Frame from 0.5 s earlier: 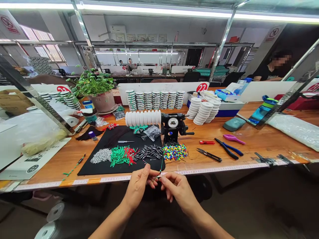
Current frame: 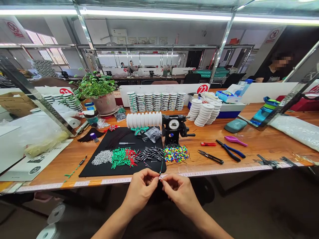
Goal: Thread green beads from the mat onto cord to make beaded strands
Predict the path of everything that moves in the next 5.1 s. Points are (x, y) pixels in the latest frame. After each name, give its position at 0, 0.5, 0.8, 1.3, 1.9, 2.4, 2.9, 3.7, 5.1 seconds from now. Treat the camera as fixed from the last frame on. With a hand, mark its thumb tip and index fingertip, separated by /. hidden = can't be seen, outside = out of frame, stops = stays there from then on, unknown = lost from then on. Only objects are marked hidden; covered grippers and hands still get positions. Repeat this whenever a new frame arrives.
right hand: (161, 182)/(160, 185) (158, 178)/(157, 183) (158, 178)/(157, 184) (157, 177)/(156, 184) (161, 179)/(155, 181) (157, 185)/(159, 192) (156, 183)/(157, 186) (159, 178)/(159, 183) (163, 182)/(160, 184)

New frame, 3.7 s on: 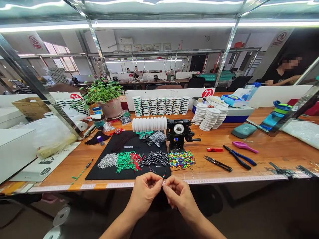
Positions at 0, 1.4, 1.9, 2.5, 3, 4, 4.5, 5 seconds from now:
thin cord with green and red beads: (164, 181) (165, 181) (163, 174) (162, 178) (166, 181) stops
left hand: (166, 181)/(163, 183) (166, 180)/(166, 184) (160, 179)/(164, 182) (160, 180)/(160, 183) (166, 180)/(165, 186) (167, 183)/(163, 182) (167, 181)/(164, 181) (166, 180)/(164, 181)
right hand: (164, 183)/(165, 188) (169, 188)/(166, 190) (164, 169)/(162, 174) (164, 179)/(165, 182) (170, 181)/(169, 185) (165, 185)/(164, 186) (163, 185)/(164, 186) (164, 181)/(164, 183)

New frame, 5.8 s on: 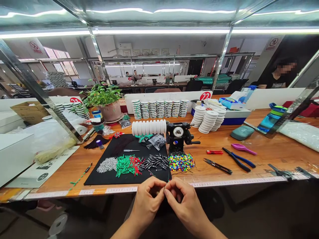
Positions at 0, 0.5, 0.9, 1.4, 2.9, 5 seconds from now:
thin cord with green and red beads: (164, 188) (167, 184) (165, 179) (162, 182) (197, 200) hidden
left hand: (167, 188)/(168, 191) (168, 184)/(167, 189) (166, 182)/(163, 189) (159, 183)/(162, 189) (177, 208)/(192, 206) unknown
right hand: (165, 190)/(165, 197) (166, 185)/(167, 192) (172, 178)/(167, 180) (165, 176)/(163, 183) (195, 203)/(196, 218) unknown

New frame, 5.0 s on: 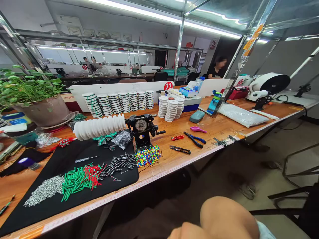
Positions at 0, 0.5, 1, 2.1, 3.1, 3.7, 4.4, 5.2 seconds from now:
thin cord with green and red beads: hidden hidden (140, 198) (119, 234) (105, 207) (109, 220) (120, 218) (120, 218)
blue-handled pliers: (194, 139) (191, 128) (189, 152) outside (192, 140) (187, 157) stops
black thread snips: (180, 150) (180, 150) (180, 150) (180, 150) (180, 150) (150, 209) (139, 235) (179, 147)

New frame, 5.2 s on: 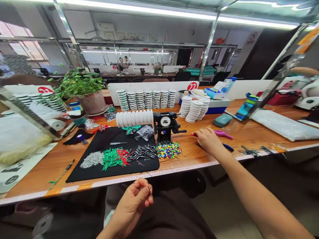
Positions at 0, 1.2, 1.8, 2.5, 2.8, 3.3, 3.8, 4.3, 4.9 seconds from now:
thin cord with green and red beads: (147, 187) (149, 195) (148, 195) (143, 191) (138, 189) (143, 196) (148, 193) (147, 193) (153, 191)
black thread snips: (198, 145) (206, 150) stops
red lighter: (194, 134) (158, 200) (158, 200) (163, 190) (192, 152) stops
left hand: (151, 188)/(148, 190) (156, 196)/(153, 200) (157, 196)/(153, 200) (154, 192)/(151, 196) (148, 191)/(145, 195) (147, 190)/(145, 198) (146, 194)/(149, 197) (146, 196)/(147, 199) (149, 194)/(150, 198)
right hand: (196, 137)/(193, 137) (156, 190)/(155, 215) (156, 190)/(155, 214) (165, 180)/(161, 194) (189, 151)/(190, 152) (146, 199)/(149, 208) (152, 194)/(146, 194) (152, 198)/(145, 197) (160, 190)/(154, 191)

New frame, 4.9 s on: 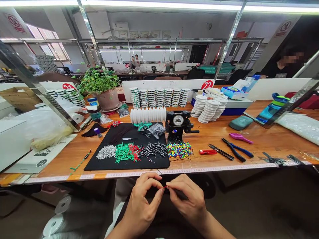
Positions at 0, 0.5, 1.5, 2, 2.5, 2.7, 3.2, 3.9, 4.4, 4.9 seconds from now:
thin cord with green and red beads: (165, 187) (163, 188) (163, 187) (161, 189) (155, 181) (151, 179) (144, 167) (137, 166) (138, 164) (134, 156)
small black and silver bead piece: hidden hidden hidden hidden hidden hidden hidden hidden (142, 158) (136, 152)
left hand: (160, 189)/(162, 193) (160, 187)/(161, 191) (159, 186)/(161, 192) (159, 187)/(160, 193) (152, 183)/(153, 189) (148, 182)/(149, 187) (140, 170)/(141, 174) (133, 170)/(134, 173) (135, 167)/(137, 171) (133, 159)/(134, 164)
right hand: (171, 186)/(166, 187) (165, 187)/(165, 192) (166, 188)/(166, 193) (164, 192)/(166, 196) (160, 160)/(160, 160) (156, 157)/(157, 158) (160, 156)/(159, 158) (150, 161)/(150, 162) (142, 156)/(143, 158) (136, 151)/(136, 154)

